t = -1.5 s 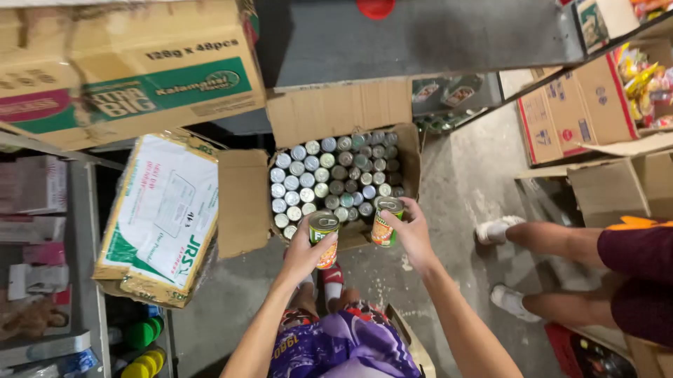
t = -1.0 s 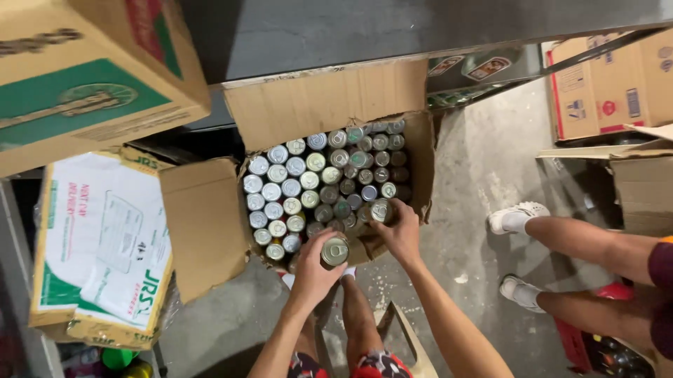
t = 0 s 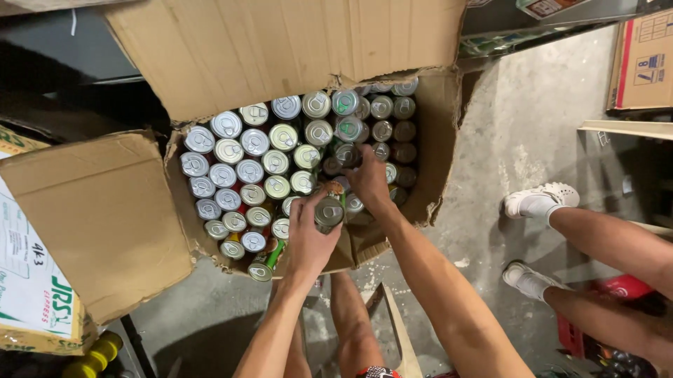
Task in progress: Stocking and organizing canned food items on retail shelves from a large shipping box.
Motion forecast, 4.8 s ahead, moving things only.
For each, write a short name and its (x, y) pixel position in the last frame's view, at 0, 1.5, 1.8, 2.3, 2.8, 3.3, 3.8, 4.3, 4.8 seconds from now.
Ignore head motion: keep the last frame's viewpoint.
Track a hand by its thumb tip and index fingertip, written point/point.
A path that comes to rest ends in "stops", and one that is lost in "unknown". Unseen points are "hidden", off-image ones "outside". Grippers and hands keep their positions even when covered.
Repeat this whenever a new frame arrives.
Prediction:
green-label can with orange picture: (328, 213) (338, 179) (338, 183) (338, 183) (338, 183) hidden hidden hidden hidden
left hand: (340, 221)/(324, 191) (340, 197)/(325, 166) (343, 201)/(323, 175) (325, 230)/(302, 217) (221, 319)/(236, 305) outside outside outside outside
right hand: (343, 171)/(356, 148) (352, 180)/(364, 145) (354, 187)/(363, 162) (366, 206)/(375, 190) (288, 298)/(290, 272) outside outside unknown

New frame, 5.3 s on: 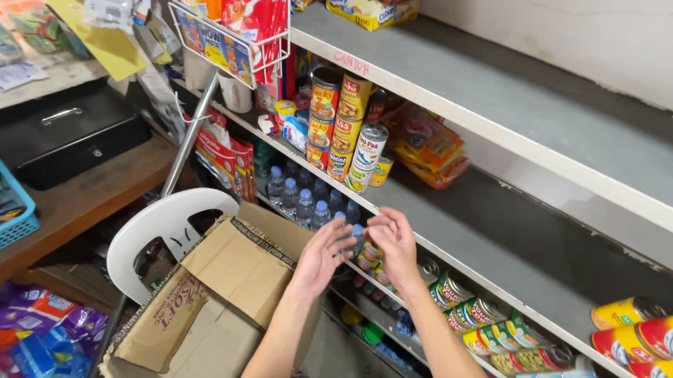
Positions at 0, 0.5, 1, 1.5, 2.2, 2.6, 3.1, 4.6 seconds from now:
white Uni-Pak mackerel can: (370, 145) (370, 145) (368, 152) (377, 149) (391, 170) (408, 226) (489, 359) outside
white and green Young's Town can: (359, 176) (359, 176) (353, 175) (357, 175) (361, 198) (383, 258) (444, 370) outside
left hand: (329, 229)/(342, 219) (338, 202)/(341, 187) (325, 192)/(333, 181) (337, 192)/(346, 182) (372, 205)/(357, 167) (395, 260)/(394, 240) outside/(476, 366) outside
right hand: (374, 234)/(380, 213) (356, 181)/(392, 156) (356, 167)/(382, 146) (365, 163)/(386, 146) (384, 180)/(399, 168) (427, 219)/(408, 218) (523, 367)/(498, 355) outside

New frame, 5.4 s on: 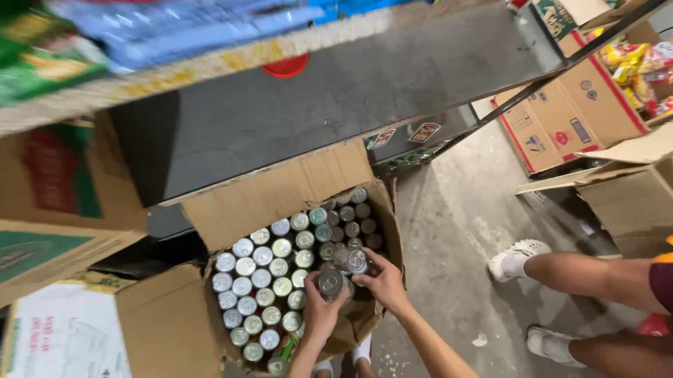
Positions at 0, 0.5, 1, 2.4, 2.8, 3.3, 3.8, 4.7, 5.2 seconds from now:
white Uni-Pak mackerel can: (354, 261) (347, 215) (335, 203) (335, 205) (335, 205) (335, 205) (335, 205) hidden hidden
white and green Young's Town can: (330, 283) (340, 253) (338, 248) (350, 221) (340, 220) (337, 222) (337, 222) hidden hidden
left hand: (347, 290)/(321, 272) (353, 257)/(331, 248) (352, 253)/(330, 245) (354, 246)/(336, 226) (350, 238)/(329, 225) (347, 242)/(327, 229) (349, 277)/(330, 262) outside outside
right hand: (354, 278)/(360, 247) (345, 226)/(354, 205) (332, 210)/(336, 194) (347, 227)/(354, 211) (340, 231)/(349, 211) (344, 233)/(346, 216) (359, 267)/(358, 251) (370, 271)/(335, 271) outside

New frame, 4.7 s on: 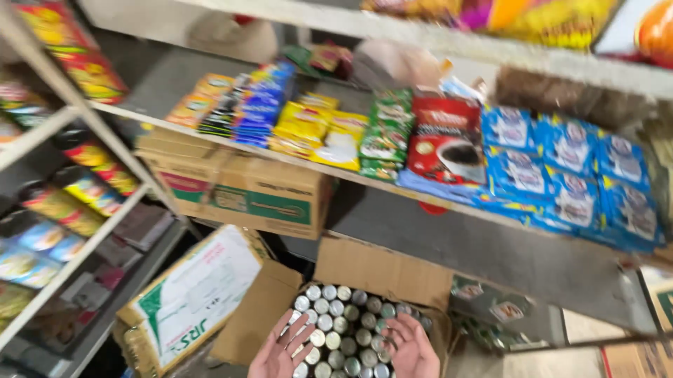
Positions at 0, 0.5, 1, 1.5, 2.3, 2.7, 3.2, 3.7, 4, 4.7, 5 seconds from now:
left hand: (270, 332)/(291, 309) outside outside outside unknown
right hand: (421, 328)/(401, 315) (272, 326)/(250, 319) outside outside outside unknown

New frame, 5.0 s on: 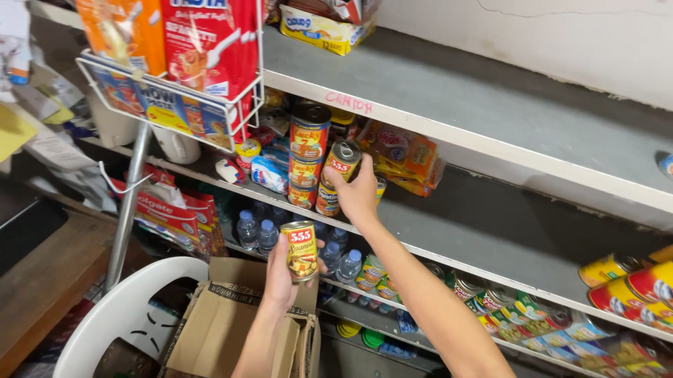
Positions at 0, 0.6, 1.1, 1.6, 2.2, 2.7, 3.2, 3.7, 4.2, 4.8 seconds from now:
yellow 555 sardines can: (301, 251) (349, 272) outside outside outside outside outside outside outside outside
yellow 555 sardines can: (341, 164) (404, 269) outside outside outside outside outside outside outside outside
left hand: (280, 235)/(311, 236) (334, 251)/(359, 264) (455, 355)/outside outside outside outside outside outside outside outside
right hand: (327, 169)/(349, 156) (405, 264)/(410, 250) outside outside outside outside outside outside outside outside

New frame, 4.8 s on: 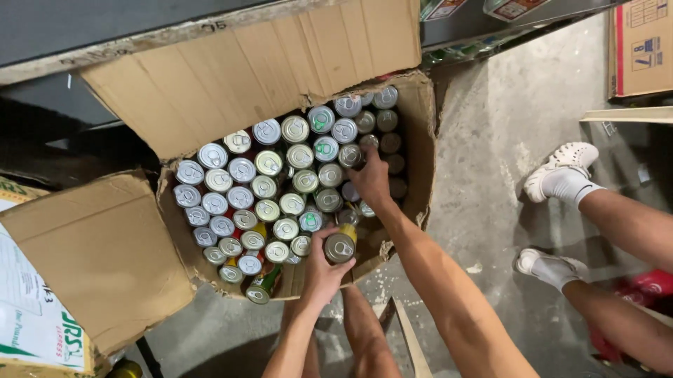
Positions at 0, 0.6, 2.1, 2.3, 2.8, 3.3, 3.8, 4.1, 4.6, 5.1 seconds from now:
yellow 555 sardines can: (339, 248) (346, 235) (352, 177) (348, 176) (350, 181) (350, 181) (350, 181) hidden hidden hidden
left hand: (354, 259)/(336, 229) (365, 249)/(342, 222) (359, 219)/(335, 188) (359, 218)/(335, 186) (357, 229)/(337, 200) (330, 263)/(321, 240) outside/(184, 339) outside outside outside
right hand: (347, 167)/(361, 144) (366, 173)/(372, 146) (343, 189)/(359, 166) (343, 188)/(352, 170) (359, 204)/(369, 170) (344, 251)/(346, 237) (226, 338)/(219, 320) outside outside outside

